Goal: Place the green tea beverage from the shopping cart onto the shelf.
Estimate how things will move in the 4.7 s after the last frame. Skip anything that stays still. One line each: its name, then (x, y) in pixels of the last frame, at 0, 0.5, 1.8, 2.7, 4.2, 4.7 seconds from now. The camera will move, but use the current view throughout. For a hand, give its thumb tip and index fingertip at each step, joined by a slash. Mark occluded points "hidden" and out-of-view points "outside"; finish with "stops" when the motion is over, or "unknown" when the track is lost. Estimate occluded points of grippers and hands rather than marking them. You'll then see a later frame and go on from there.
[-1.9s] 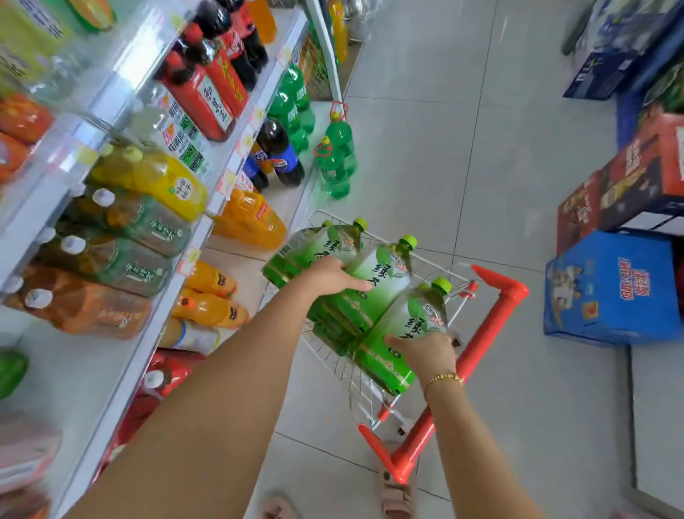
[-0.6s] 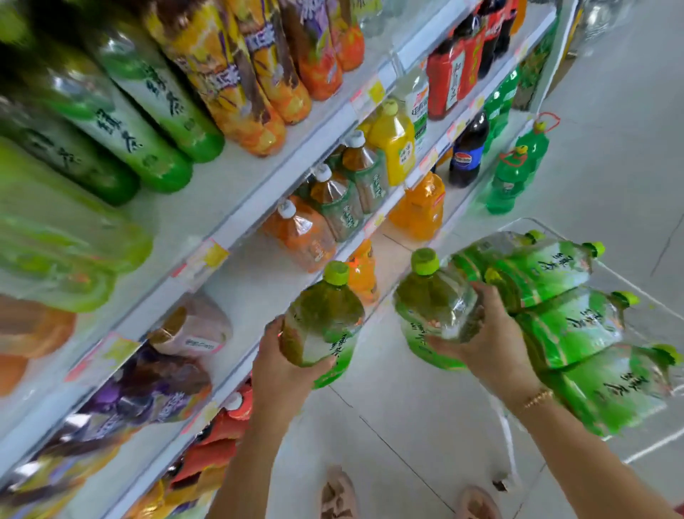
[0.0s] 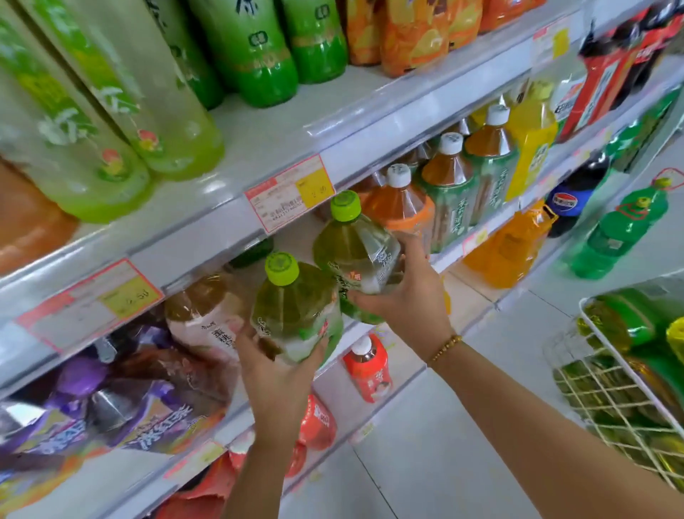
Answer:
green tea bottle: (296, 310) (287, 318) (304, 289) (259, 314) stops
green tea bottle: (358, 257) (318, 270) (293, 305) stops
green tea bottle: hidden hidden hidden hidden outside (680, 385)
left hand: (331, 342)/(269, 314) (315, 330)/(260, 306) (297, 299)/(273, 271) (341, 326)/(330, 346) outside outside/(672, 349)
right hand: (350, 292)/(379, 239) (318, 267)/(345, 217) (310, 308)/(312, 260) (327, 264)/(358, 280) outside outside

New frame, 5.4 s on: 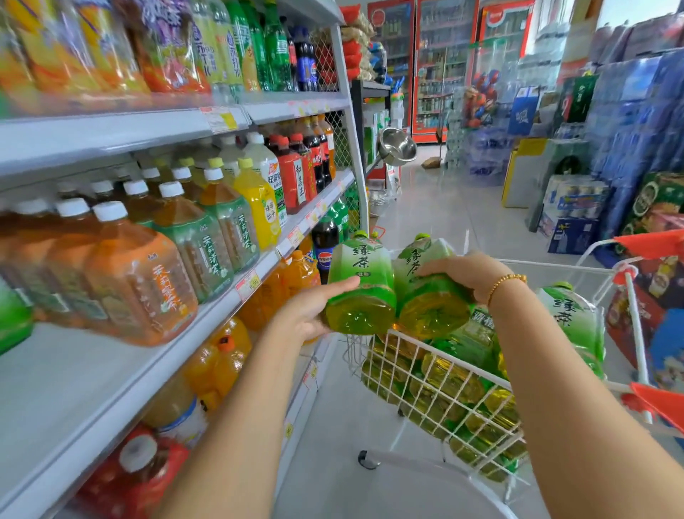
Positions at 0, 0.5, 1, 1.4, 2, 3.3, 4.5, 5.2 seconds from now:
green tea bottle: (361, 284) (70, 335) outside outside outside outside hidden hidden
green tea bottle: (430, 287) (175, 242) outside outside outside outside stops
green tea bottle: hidden (373, 288) hidden hidden hidden hidden (393, 285) (403, 294)
green tea bottle: (570, 326) hidden hidden hidden hidden hidden (526, 332) (514, 330)
left hand: (365, 284)/(363, 292) (102, 408)/(52, 358) outside outside outside (16, 383)/(24, 433) (396, 298)/(360, 281) (405, 304)/(370, 289)
right hand: (408, 269)/(437, 271) (194, 290)/(220, 239) (16, 366)/(41, 279) (25, 361)/(66, 285) (0, 329)/(20, 305) (11, 361)/(17, 335) (514, 296)/(584, 297) (513, 297)/(532, 289)

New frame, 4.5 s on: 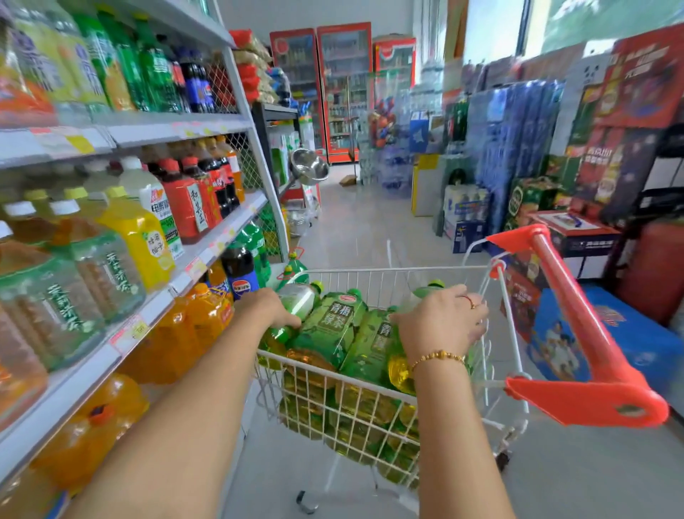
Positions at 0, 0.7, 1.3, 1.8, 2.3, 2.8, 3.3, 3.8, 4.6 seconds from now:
green tea bottle: (291, 310) (301, 318) (298, 322) (271, 304) (187, 327) outside outside outside outside
green tea bottle: (422, 337) (411, 338) (412, 341) (406, 343) (308, 309) outside outside outside outside
left hand: (303, 321)/(265, 310) (313, 326)/(276, 316) (307, 339)/(280, 329) (262, 287)/(258, 289) (183, 366)/(218, 324) outside outside unknown
right hand: (409, 303)/(465, 295) (406, 304)/(423, 293) (397, 310)/(411, 334) (394, 313)/(414, 334) (317, 300)/(327, 273) outside outside outside outside

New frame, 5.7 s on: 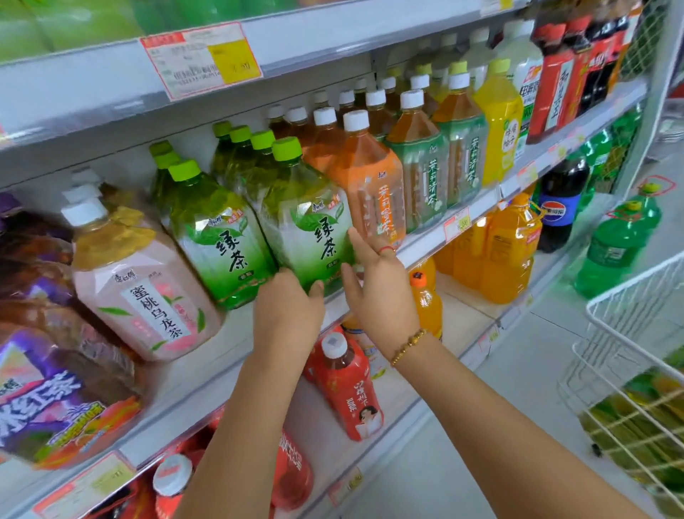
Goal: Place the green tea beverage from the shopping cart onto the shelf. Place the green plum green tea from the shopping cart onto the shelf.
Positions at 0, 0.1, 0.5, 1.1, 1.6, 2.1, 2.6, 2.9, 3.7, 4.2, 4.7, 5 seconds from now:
shopping cart with red handle: (636, 385) (636, 385) (636, 385) (636, 385) (636, 385) (636, 385) (636, 385) (636, 385) outside hidden hidden hidden
left hand: (314, 275)/(297, 278) (314, 265)/(304, 293) (635, 249)/(612, 260) outside outside outside outside outside outside unknown
right hand: (348, 262)/(348, 227) (361, 259)/(359, 246) outside outside outside outside outside outside unknown

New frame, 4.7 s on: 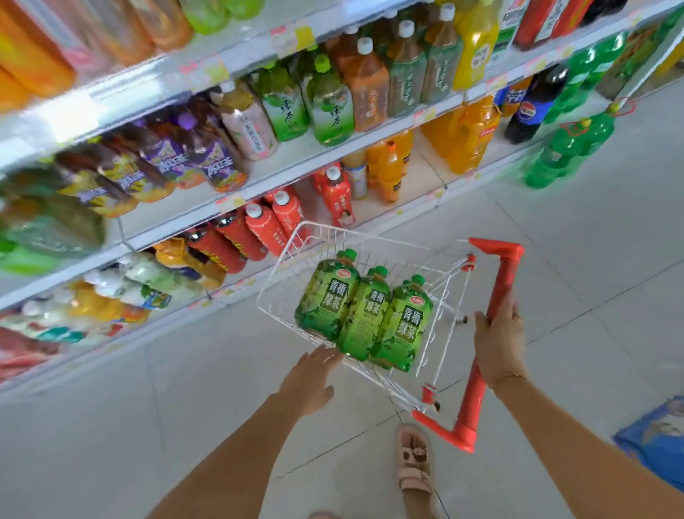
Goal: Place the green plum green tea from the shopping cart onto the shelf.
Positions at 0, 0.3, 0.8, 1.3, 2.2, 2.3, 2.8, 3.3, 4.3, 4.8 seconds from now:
shopping cart with red handle: (369, 316) (281, 349) (132, 417) (29, 429) (33, 399) stops
green plum green tea bottle: (328, 294) (328, 294) (328, 294) (328, 294) outside outside outside outside outside outside
green plum green tea bottle: (366, 314) (366, 314) (366, 314) (366, 314) (366, 314) outside outside outside outside outside
left hand: (333, 382)/(344, 346) (238, 450)/(248, 396) outside/(69, 491) outside outside outside outside outside outside outside
right hand: (481, 313)/(508, 284) (374, 338)/(382, 284) (176, 365)/(171, 315) (39, 370)/(32, 324) outside outside outside outside outside outside

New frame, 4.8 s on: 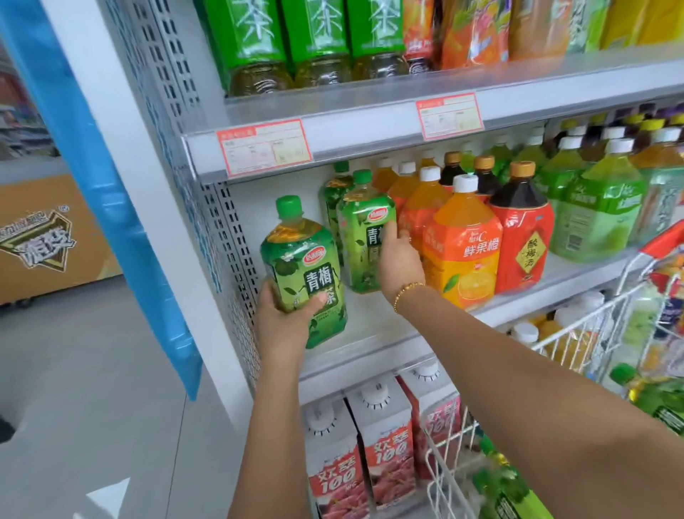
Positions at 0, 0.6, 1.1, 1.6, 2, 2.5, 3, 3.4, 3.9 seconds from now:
green plum green tea bottle: (303, 275) (299, 234) (304, 226) (309, 229) stops
green plum green tea bottle: (367, 232) (359, 226) (359, 226) (376, 222) stops
green plum green tea bottle: (657, 398) (657, 398) (657, 398) (657, 398) outside outside outside outside outside
green plum green tea bottle: hidden hidden hidden outside outside outside outside outside (637, 330)
left hand: (327, 294)/(291, 273) (316, 248)/(286, 241) (310, 245)/(300, 250) (496, 297)/(490, 329) (674, 434)/(616, 425) (631, 450)/(561, 423) outside/(590, 412) outside/(676, 366) (559, 333)/(522, 228)
right hand: (400, 254)/(391, 223) (375, 291)/(365, 253) (371, 290)/(365, 250) (554, 278)/(592, 305) outside outside outside outside outside/(675, 483)

